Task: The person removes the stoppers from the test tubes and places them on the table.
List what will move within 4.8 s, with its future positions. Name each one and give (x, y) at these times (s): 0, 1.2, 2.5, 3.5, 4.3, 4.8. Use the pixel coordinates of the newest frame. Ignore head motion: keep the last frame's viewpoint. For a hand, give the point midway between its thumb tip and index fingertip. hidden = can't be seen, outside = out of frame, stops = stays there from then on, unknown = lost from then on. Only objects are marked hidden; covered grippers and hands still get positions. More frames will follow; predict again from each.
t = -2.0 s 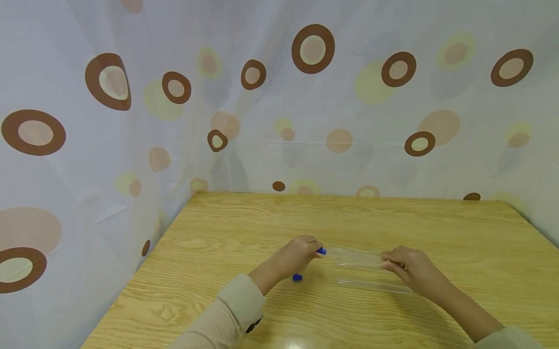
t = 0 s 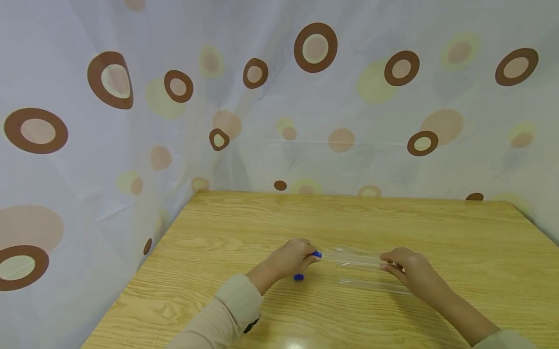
blue stopper: (317, 255) (316, 253) (314, 238) (307, 234) stops
clear glass test tube: (356, 260) (355, 257) (354, 244) (361, 237) stops
left hand: (323, 256) (321, 251) (322, 238) (314, 234) stops
right hand: (382, 261) (382, 258) (382, 246) (388, 238) stops

